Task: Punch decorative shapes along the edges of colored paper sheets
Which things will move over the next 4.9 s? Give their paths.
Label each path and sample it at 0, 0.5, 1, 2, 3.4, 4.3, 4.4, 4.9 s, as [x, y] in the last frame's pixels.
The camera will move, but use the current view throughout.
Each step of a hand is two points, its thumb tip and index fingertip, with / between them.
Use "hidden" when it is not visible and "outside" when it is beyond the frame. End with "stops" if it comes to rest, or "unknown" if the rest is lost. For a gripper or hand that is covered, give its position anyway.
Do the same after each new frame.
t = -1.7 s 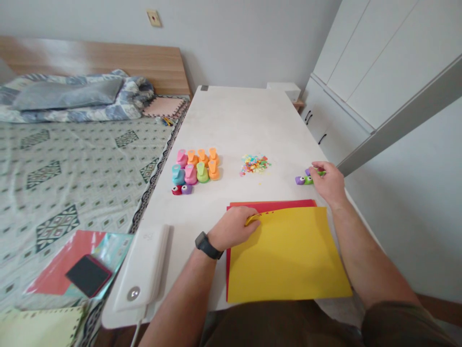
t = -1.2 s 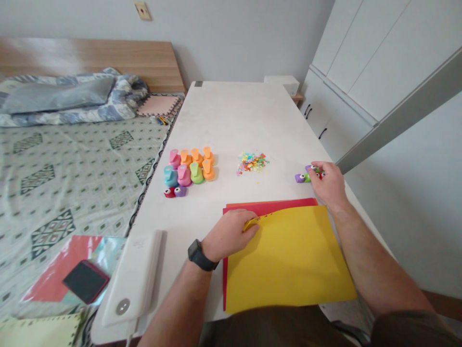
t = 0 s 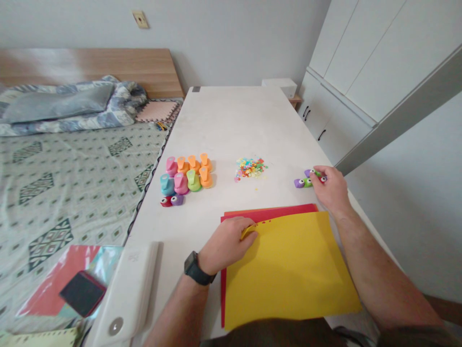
small purple craft punch: [308, 173] [308, 173] [308, 173] [308, 173] [306, 164] [273, 206] stops
left hand: [254, 232]/[255, 237] [254, 233]/[255, 237] [254, 232]/[255, 237] [250, 225]/[252, 227] [249, 222]/[249, 225] stops
right hand: [313, 174]/[314, 169] [312, 174]/[313, 169] [312, 174]/[314, 169] [311, 174]/[312, 169] [309, 166]/[310, 163] [274, 213]/[271, 201] stops

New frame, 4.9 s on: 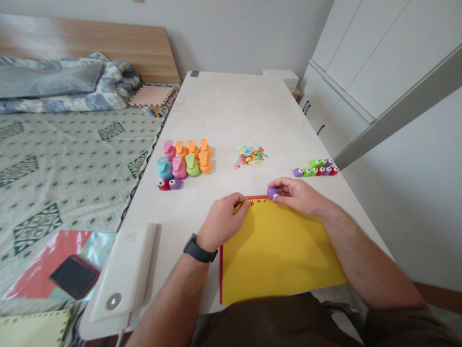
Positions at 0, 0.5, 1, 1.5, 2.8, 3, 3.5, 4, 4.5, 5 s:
small purple craft punch: [273, 193] [272, 193] [271, 197] [271, 199] [271, 200] [270, 200] [269, 202] stops
left hand: [249, 203]/[249, 207] [249, 203]/[249, 207] [249, 202]/[249, 207] [250, 202]/[250, 206] [250, 203]/[250, 206] [253, 202]/[252, 195] [276, 216]/[268, 199] [274, 214]/[267, 203] [275, 213]/[268, 203] [278, 219]/[270, 203]
right hand: [274, 201]/[268, 188] [273, 200]/[268, 188] [272, 204]/[267, 192] [271, 208]/[266, 197] [268, 207]/[266, 199] [269, 208]/[265, 199] [270, 210]/[264, 201] stops

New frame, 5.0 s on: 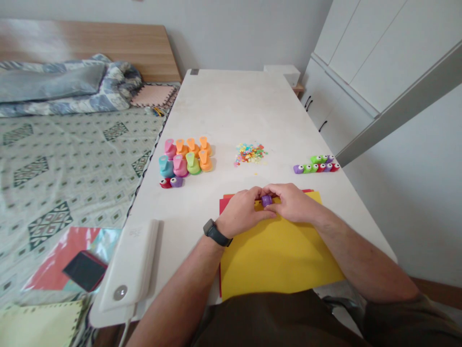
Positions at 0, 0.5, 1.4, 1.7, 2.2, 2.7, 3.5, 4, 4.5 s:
yellow paper sheet: [279, 244] [278, 244] [278, 244] [279, 245] [279, 245] [278, 246] [279, 252] stops
small purple craft punch: [266, 200] [267, 201] [268, 200] [269, 195] [271, 179] [275, 175] [289, 175] [288, 179] [293, 172]
left hand: [277, 215]/[269, 199] [275, 214]/[267, 200] [272, 214]/[263, 196] [259, 206]/[260, 198] [256, 206]/[257, 201] [255, 208]/[256, 203] [257, 230]/[259, 233] [257, 235]/[260, 241] [256, 235]/[258, 239]
right hand: [268, 208]/[261, 200] [269, 209]/[262, 201] [268, 207]/[262, 199] [268, 203]/[264, 192] [274, 177]/[269, 179] [280, 168]/[272, 177] [294, 171]/[285, 175] [293, 175]/[284, 181] [299, 162]/[285, 174]

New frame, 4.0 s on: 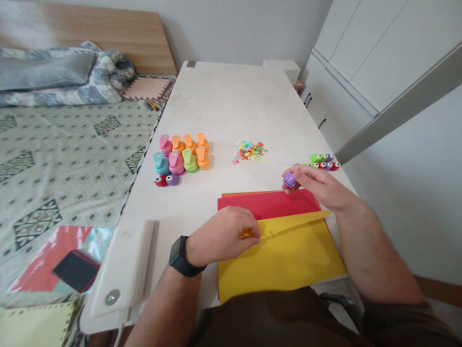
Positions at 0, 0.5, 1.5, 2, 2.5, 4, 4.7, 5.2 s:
small purple craft punch: [289, 179] [294, 172] [261, 159] [259, 160] [263, 154] [257, 159] [262, 158] [264, 154]
right hand: [295, 175]/[285, 181] [300, 161]/[286, 173] [255, 156]/[264, 158] [254, 157]/[262, 159] [257, 147]/[264, 155] [253, 152]/[261, 153] [260, 149]/[264, 163] [266, 147]/[266, 156]

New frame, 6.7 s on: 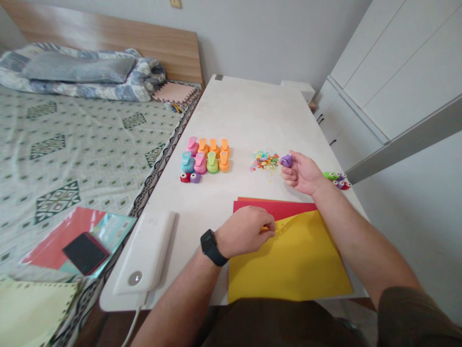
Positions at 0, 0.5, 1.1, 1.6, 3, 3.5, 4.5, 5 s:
yellow paper sheet: [289, 258] [289, 259] [287, 267] [289, 268] [292, 259] [292, 255] [291, 251] [291, 251]
small purple craft punch: [287, 161] [280, 163] [218, 177] [203, 179] stops
small green craft punch: [327, 175] [327, 175] [327, 175] [327, 175] [328, 175] [317, 171] [287, 199] [285, 201]
left hand: [273, 233]/[272, 235] [273, 231]/[272, 232] [271, 232]/[273, 234] [270, 233]/[273, 236] [273, 224]/[273, 228] [270, 215]/[269, 218] [265, 207]/[265, 210] [265, 208]/[264, 211]
right hand: [288, 153]/[286, 164] [283, 152]/[279, 167] [218, 181]/[212, 176] [205, 183]/[204, 178] [330, 175]/[332, 174] [318, 173]/[318, 170] [288, 205]/[284, 193] [286, 207]/[283, 196]

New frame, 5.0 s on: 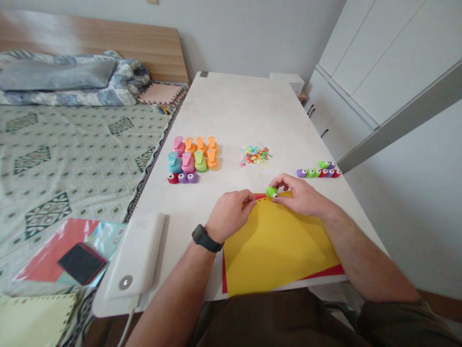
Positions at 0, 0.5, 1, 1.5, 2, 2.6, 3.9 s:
left hand: [254, 202]/[254, 205] [253, 202]/[254, 204] [254, 202]/[254, 204] [254, 202]/[254, 204] [254, 202]/[254, 204] [254, 202]/[255, 205] [276, 214]/[268, 199]
right hand: [275, 200]/[271, 188] [275, 202]/[271, 188] [273, 206]/[265, 193] [271, 206]/[265, 195] [272, 206]/[265, 197] [271, 206]/[266, 198] [270, 208]/[262, 200]

